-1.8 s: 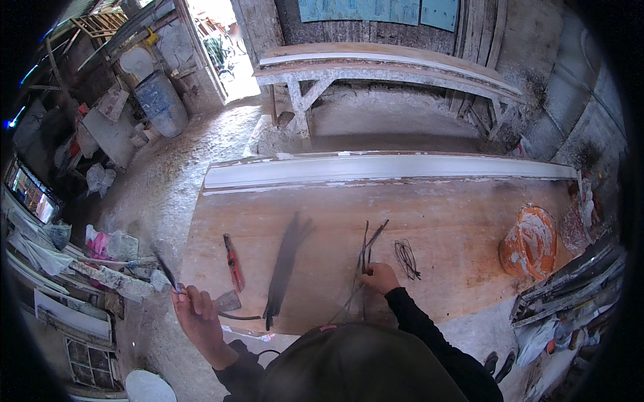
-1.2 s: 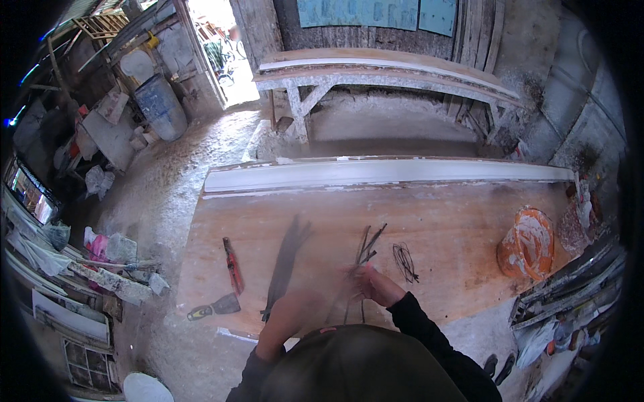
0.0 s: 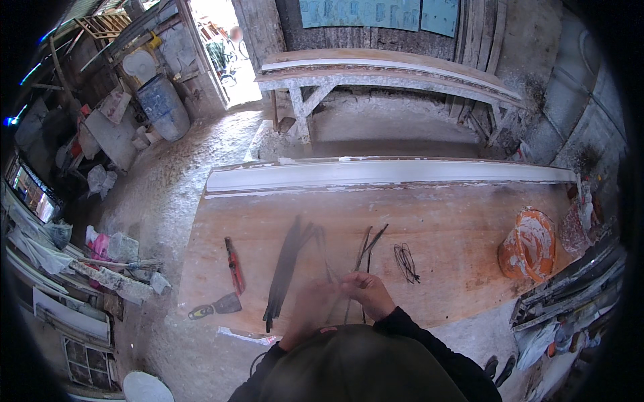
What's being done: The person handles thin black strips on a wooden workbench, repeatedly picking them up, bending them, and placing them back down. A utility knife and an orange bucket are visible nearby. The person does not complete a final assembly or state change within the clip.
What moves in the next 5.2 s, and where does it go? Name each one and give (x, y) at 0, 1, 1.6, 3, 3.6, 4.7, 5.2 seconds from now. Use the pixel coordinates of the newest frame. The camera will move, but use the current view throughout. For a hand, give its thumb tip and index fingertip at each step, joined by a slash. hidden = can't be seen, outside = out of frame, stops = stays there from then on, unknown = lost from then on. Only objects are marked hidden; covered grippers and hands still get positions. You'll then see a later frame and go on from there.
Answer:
thin black strip: (330, 271) (319, 287) (320, 284) (323, 282) (339, 270) (335, 294) (338, 292)
left hand: (332, 289)/(332, 286) (331, 294)/(335, 292) (326, 289)/(330, 287) (328, 293)/(320, 293) (330, 290)/(331, 287) (331, 299)/(331, 298) (326, 298)/(322, 292)
right hand: (345, 287)/(342, 282) (340, 300)/(339, 290) (338, 300)/(331, 288) (339, 298)/(331, 292) (347, 293)/(344, 288) (341, 291)/(340, 287) (339, 297)/(337, 290)

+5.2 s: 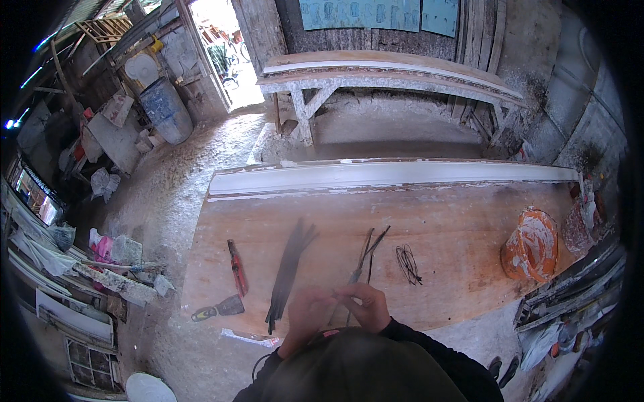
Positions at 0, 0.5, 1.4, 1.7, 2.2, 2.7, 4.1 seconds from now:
left hand: (328, 299)/(324, 293) (334, 298)/(325, 286) (334, 298)/(335, 294) (337, 298)/(338, 295) (337, 300)/(338, 294) (339, 300)/(338, 294) (329, 290)/(327, 286)

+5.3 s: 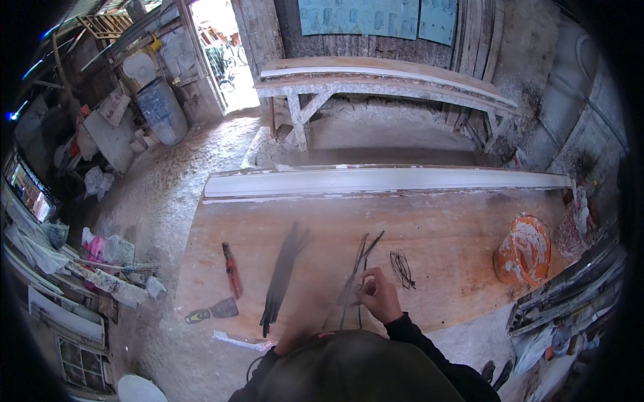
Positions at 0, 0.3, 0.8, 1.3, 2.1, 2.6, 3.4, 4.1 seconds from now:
thin black strip: (348, 293) (348, 293) (335, 299) (362, 295) (338, 303) (353, 297) (334, 301) (344, 298)
left hand: (335, 308)/(328, 291) (331, 306)/(325, 299) (314, 289)/(309, 281) (353, 324)/(354, 315) (325, 295)/(321, 291) (345, 320)/(343, 315) (323, 296)/(323, 293) (323, 297)/(320, 294)
right hand: (359, 291)/(358, 283) (361, 286)/(361, 279) (355, 303)/(345, 303) (365, 286)/(363, 277) (353, 311)/(352, 306) (363, 286)/(363, 279) (343, 311)/(343, 305) (361, 304)/(358, 299)

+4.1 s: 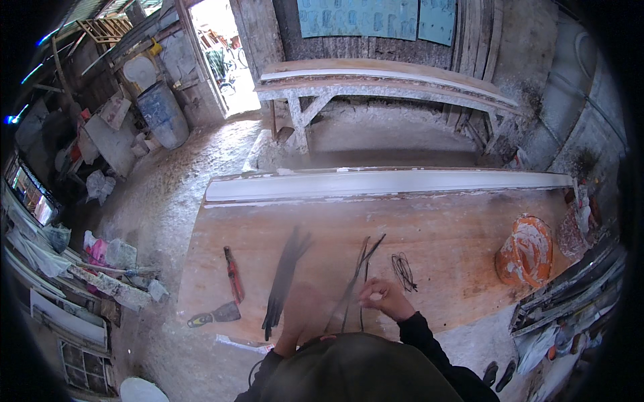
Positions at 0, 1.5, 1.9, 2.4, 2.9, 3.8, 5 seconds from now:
thin black strip: (345, 301) (340, 297) (365, 293) (344, 290) (334, 297) (352, 300) (404, 268)
left hand: (324, 301)/(321, 298) (324, 301)/(326, 298) (363, 333)/(363, 330) (319, 301)/(320, 296) (318, 289)/(316, 287) (345, 321)/(346, 318) (337, 311)/(334, 306)
right hand: (362, 307)/(359, 302) (352, 309)/(354, 304) (366, 282)/(366, 274) (363, 292)/(363, 290) (356, 316)/(352, 310) (363, 289)/(366, 283) (410, 285)/(413, 282)

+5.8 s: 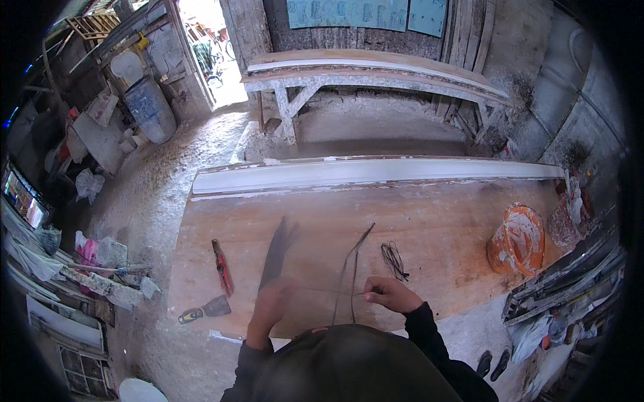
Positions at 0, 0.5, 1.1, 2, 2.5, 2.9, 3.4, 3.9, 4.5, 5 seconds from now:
thin black strip: (327, 291) (342, 285) (341, 256) (326, 275) (317, 272) (315, 273) (343, 279) (335, 294) (336, 297) (335, 290)
left hand: (293, 288)/(293, 285) (287, 290)/(287, 287) (331, 290)/(332, 288) (330, 293)/(332, 295) (323, 286)/(324, 288) (326, 294)/(321, 294) (332, 296)/(332, 293) (333, 301)/(328, 293) (330, 305)/(322, 291) (331, 300)/(319, 284)
right hand: (363, 296)/(367, 297) (405, 278)/(397, 285) (347, 286)/(346, 282) (339, 301)/(339, 296) (337, 301)/(336, 296) (340, 290)/(338, 291) (341, 303)/(337, 301) (341, 296)/(343, 292) (336, 299)/(336, 297) (336, 300)/(339, 295)

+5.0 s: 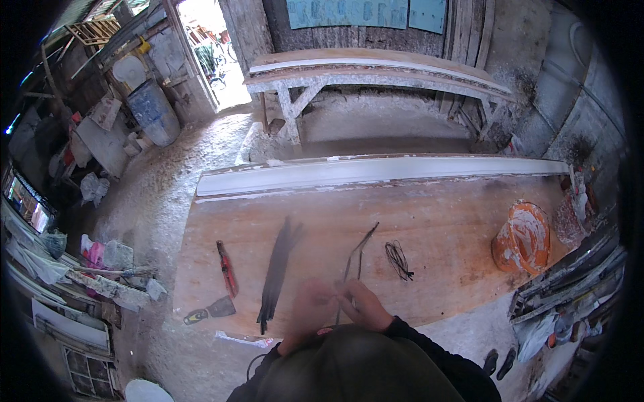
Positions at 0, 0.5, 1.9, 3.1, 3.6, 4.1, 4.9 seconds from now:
left hand: (334, 300)/(322, 284) (337, 298)/(337, 294) (321, 293)/(322, 290) (319, 289)/(313, 284) (323, 296)/(316, 287) (321, 291)/(320, 287) (314, 310)/(309, 306)
right hand: (339, 299)/(343, 294) (349, 293)/(342, 293) (338, 302)/(334, 296) (355, 290)/(347, 287) (364, 280)/(363, 272) (356, 310)/(352, 304) (350, 288)/(349, 281)

